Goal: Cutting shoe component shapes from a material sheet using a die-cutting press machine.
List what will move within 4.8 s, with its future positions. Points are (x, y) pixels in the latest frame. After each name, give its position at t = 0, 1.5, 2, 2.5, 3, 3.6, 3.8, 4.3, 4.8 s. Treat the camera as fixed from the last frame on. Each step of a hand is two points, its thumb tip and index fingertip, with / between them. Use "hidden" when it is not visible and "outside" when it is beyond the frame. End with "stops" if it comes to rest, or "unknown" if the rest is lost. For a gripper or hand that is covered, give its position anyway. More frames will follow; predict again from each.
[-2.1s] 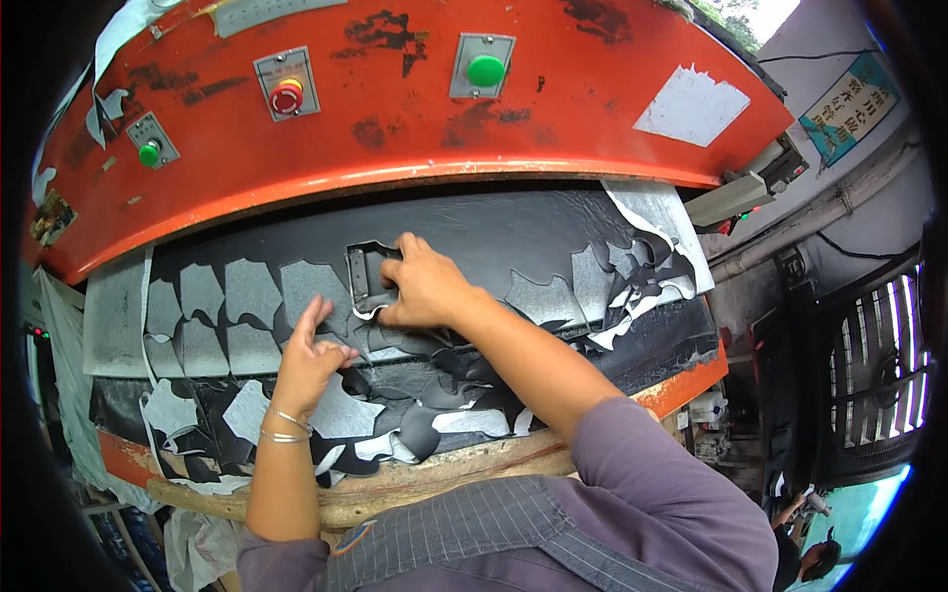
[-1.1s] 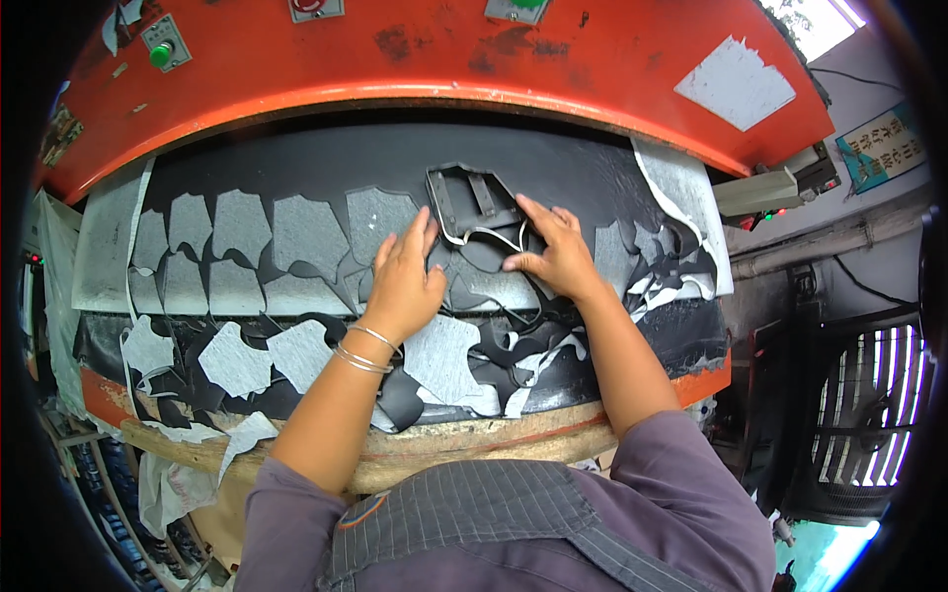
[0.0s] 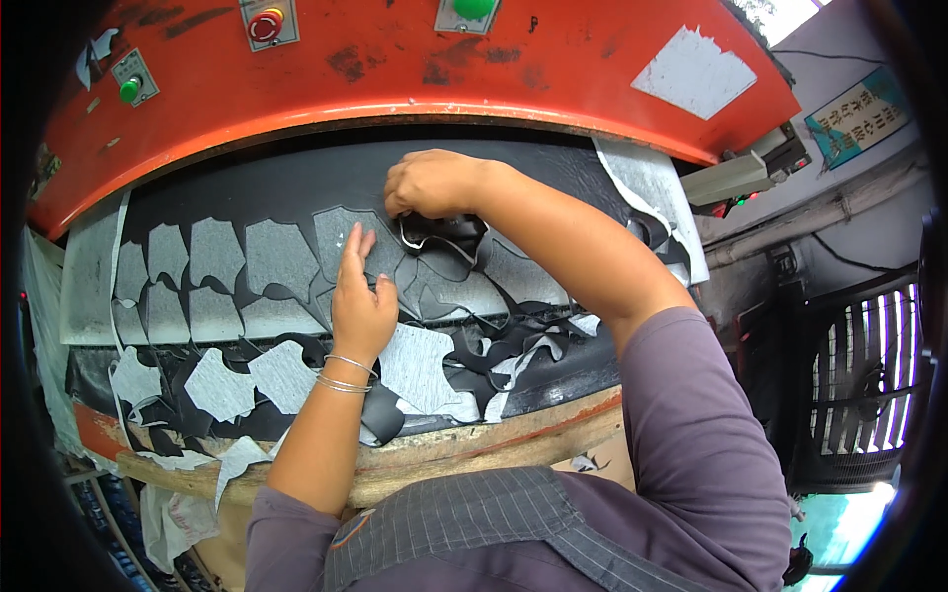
metal cutting die: (441, 229) (440, 226) (437, 234) hidden hidden (414, 216) (422, 236) (556, 442) (527, 450)
left hand: (381, 280)/(354, 226) (405, 294)/(398, 241) (344, 263)/(330, 221) (90, 201)/(101, 226) (406, 456)/(397, 450) (387, 366)/(385, 344) (394, 303)/(362, 254) (535, 416)/(540, 389) (480, 418)/(492, 395)
right hand: (416, 210)/(404, 213) (449, 285)/(473, 238) (463, 286)/(499, 225) (533, 128)/(558, 130) (439, 467)/(432, 440) (397, 264)/(406, 201) (405, 283)/(407, 218) (529, 397)/(507, 381) (521, 401)/(498, 399)

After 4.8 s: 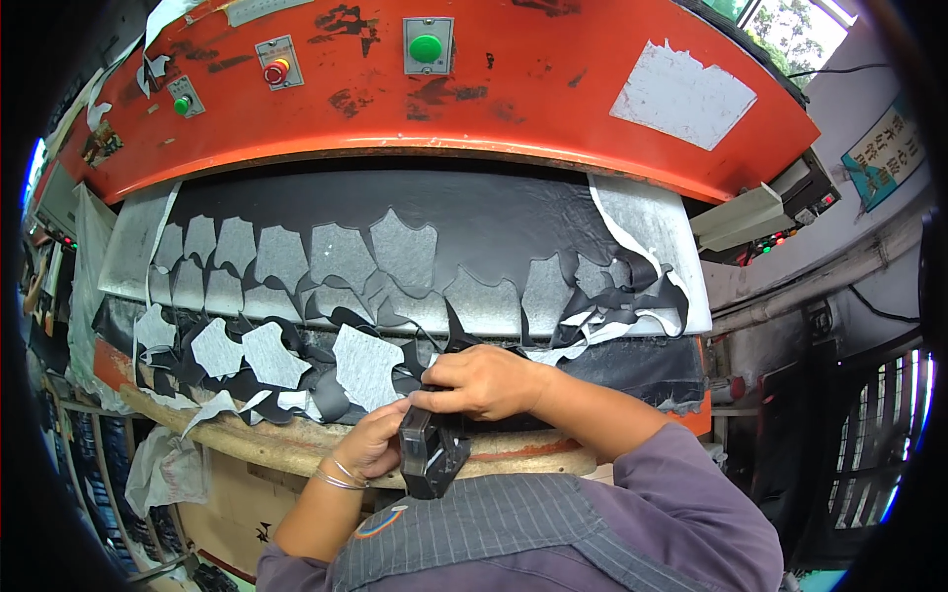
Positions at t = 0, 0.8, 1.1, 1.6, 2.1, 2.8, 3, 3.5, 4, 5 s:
metal cutting die: (432, 448) (404, 354) (412, 351) (476, 237) (470, 225) (452, 252) (452, 252) hidden hidden (503, 230)
black cut leather piece: hidden hidden (413, 403) (343, 361) stops
left hand: (411, 415)/(434, 401) (426, 396)/(431, 374) (391, 372)/(410, 377) (403, 316)/(376, 262) (443, 294)/(423, 239) (332, 229)/(306, 192) (162, 183)/(130, 187) (311, 381)/(316, 370) (362, 421)/(355, 417) (463, 321)/(459, 316)
right hand: (450, 407)/(423, 396) (436, 347)/(438, 354) (438, 354)/(436, 366) (509, 234)/(518, 239) (495, 291)/(524, 241) (497, 292)/(539, 241) (437, 181)/(486, 135) (397, 450)/(407, 404) (417, 452)/(419, 422) (512, 275)/(505, 230)

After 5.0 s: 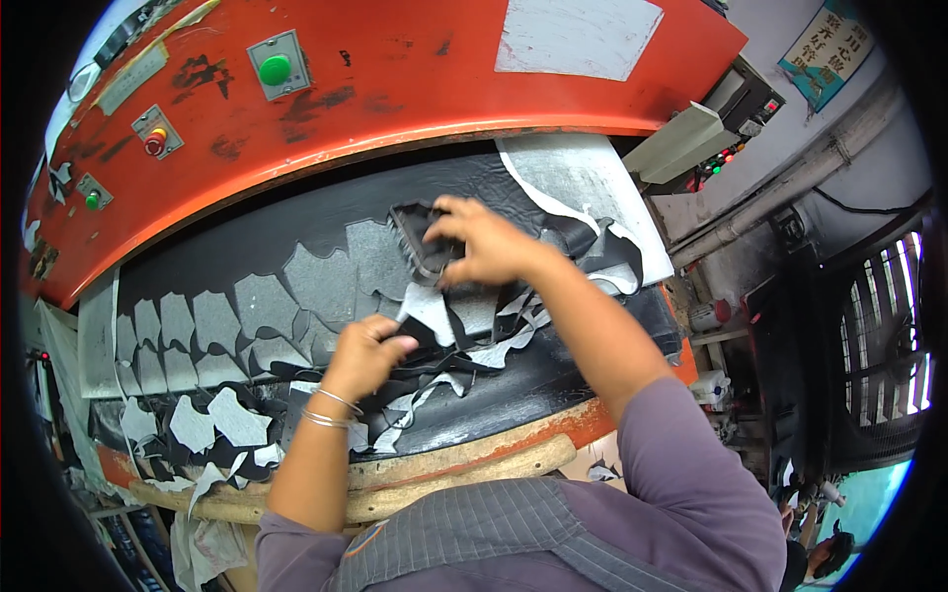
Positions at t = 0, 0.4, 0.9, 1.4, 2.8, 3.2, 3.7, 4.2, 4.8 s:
metal cutting die: (427, 240) (442, 223) (454, 217) (443, 213) hidden hidden (413, 209) (452, 319) (489, 412)
stack of white-backed cut pieces: (316, 388) (316, 388) (316, 388) (316, 388) (316, 388) (316, 388) (316, 388) (385, 458) (318, 442)
white-backed cut piece: (427, 312) (425, 323) (425, 393) (425, 393) (425, 393) (440, 401) (326, 415) hidden hidden
left hand: (410, 346)/(407, 340) (423, 363)/(421, 355) (415, 341)/(387, 281) (425, 280)/(393, 229) (312, 390)/(310, 377) (432, 381)/(416, 361) (317, 429)/(296, 409) (362, 462)/(391, 449) (297, 445)/(277, 424)
right hand: (447, 286)/(429, 238) (475, 248)/(463, 192) (504, 245)/(495, 194) (494, 242)/(488, 194) (422, 470)/(437, 427) (460, 466)/(454, 444) (437, 276)/(419, 207) (468, 355)/(452, 321) (501, 467)/(504, 418)

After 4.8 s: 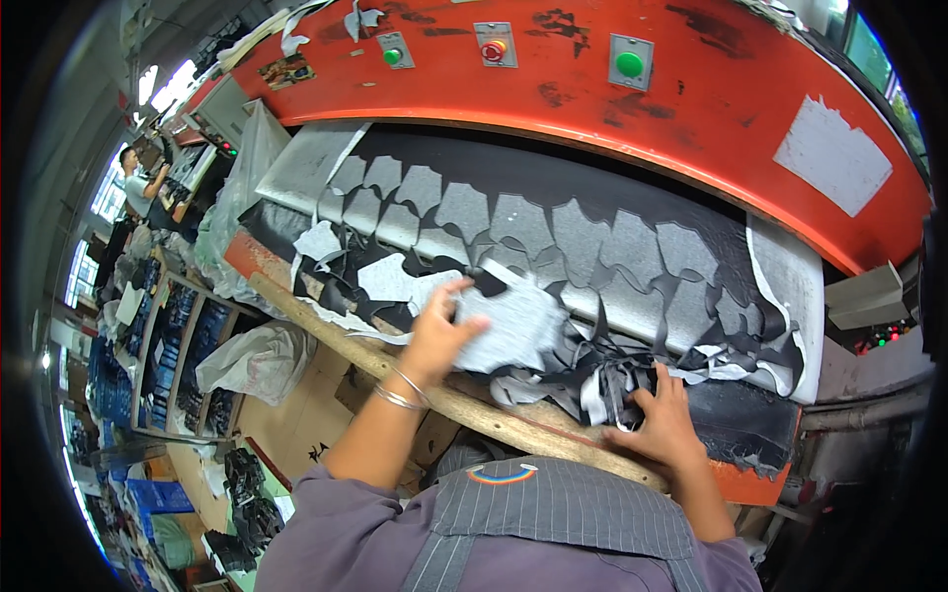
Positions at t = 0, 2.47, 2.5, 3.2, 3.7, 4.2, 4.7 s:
black leather sheet: (548, 181) (548, 181) (548, 181) (559, 194) (520, 171) (523, 197) (511, 221)
stack of white-backed cut pieces: (508, 321) (340, 537) (329, 547) hidden hidden hidden hidden
left hand: (486, 314)/(476, 291) (346, 541)/(350, 543) (331, 555)/(343, 557) (311, 181)/(318, 178) (370, 133)/(360, 141) (346, 164)/(333, 173) (343, 265)/(349, 236)
right hand: (609, 435)/(634, 401) (446, 246)/(452, 228) (434, 247)/(439, 230) (686, 246)/(703, 257) (657, 221)/(669, 234) (650, 266)/(660, 280) (663, 387)/(676, 381)

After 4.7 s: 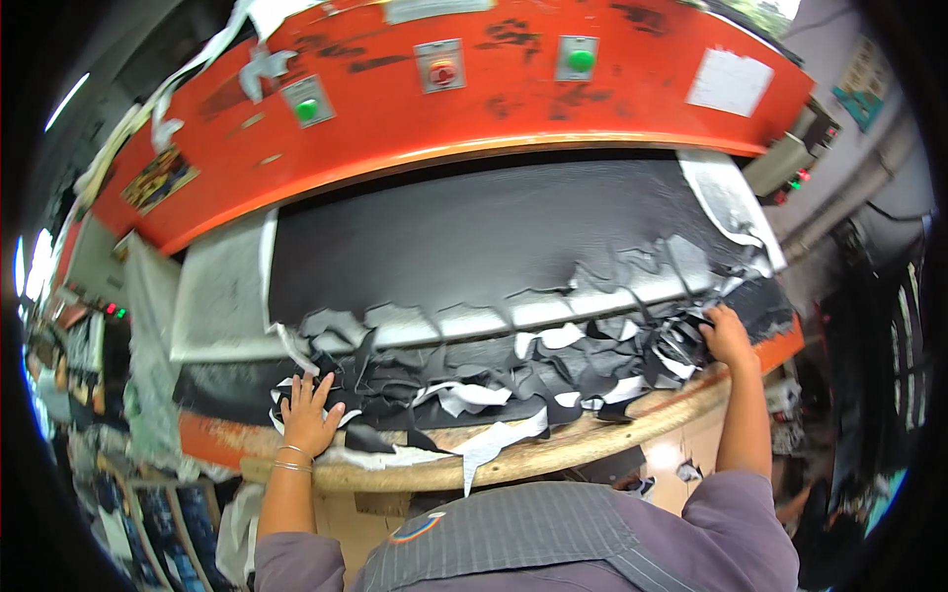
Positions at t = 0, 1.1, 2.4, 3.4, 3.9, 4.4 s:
metal cutting die: hidden (307, 295) hidden hidden (281, 301) (279, 360)
left hand: (343, 413)/(326, 378) (293, 333)/(266, 306) (294, 315)/(290, 294) (323, 456)/(321, 462) (270, 363)/(266, 339) (301, 361)/(291, 335)
right hand: (702, 329)/(706, 318) (328, 287)/(340, 286) (507, 186)/(549, 156) (386, 484)/(378, 465) (297, 333)/(299, 298) (291, 397)/(296, 367)

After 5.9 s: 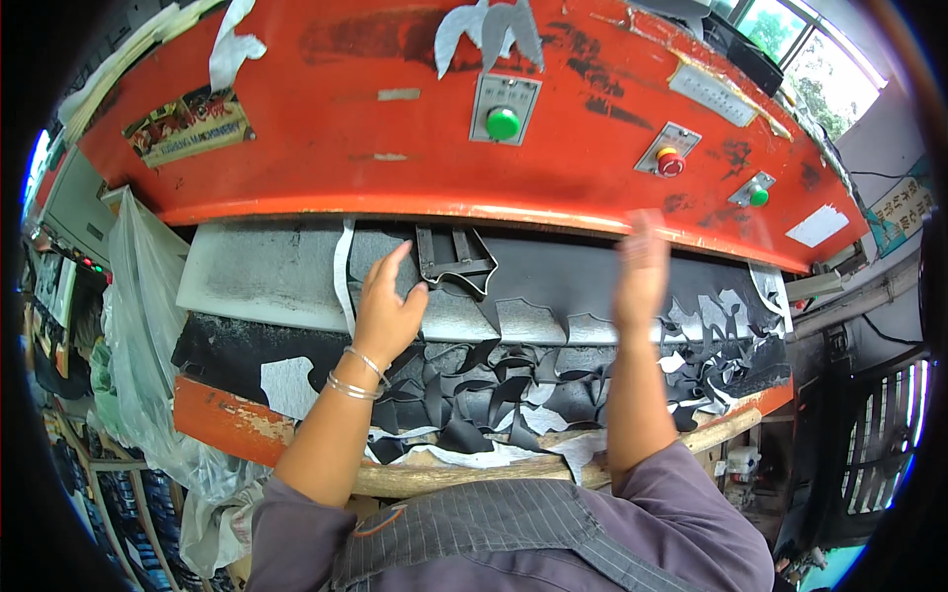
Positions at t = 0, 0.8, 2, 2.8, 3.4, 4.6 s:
metal cutting die: (455, 255) hidden (463, 296) (525, 258) (529, 269) (529, 269)
white-backed cut piece: hidden hidden (444, 357) (474, 358) stops
left hand: (418, 285)/(406, 245) (464, 471)/(450, 472) (426, 359)/(426, 351) (481, 317)/(480, 274) (485, 269)/(485, 252) (493, 416)/(476, 406)
right hand: (627, 239)/(647, 212) (498, 505)/(495, 474) (468, 345)/(466, 310) (544, 310)/(565, 254) (680, 229)/(707, 200) (527, 460)/(519, 429)

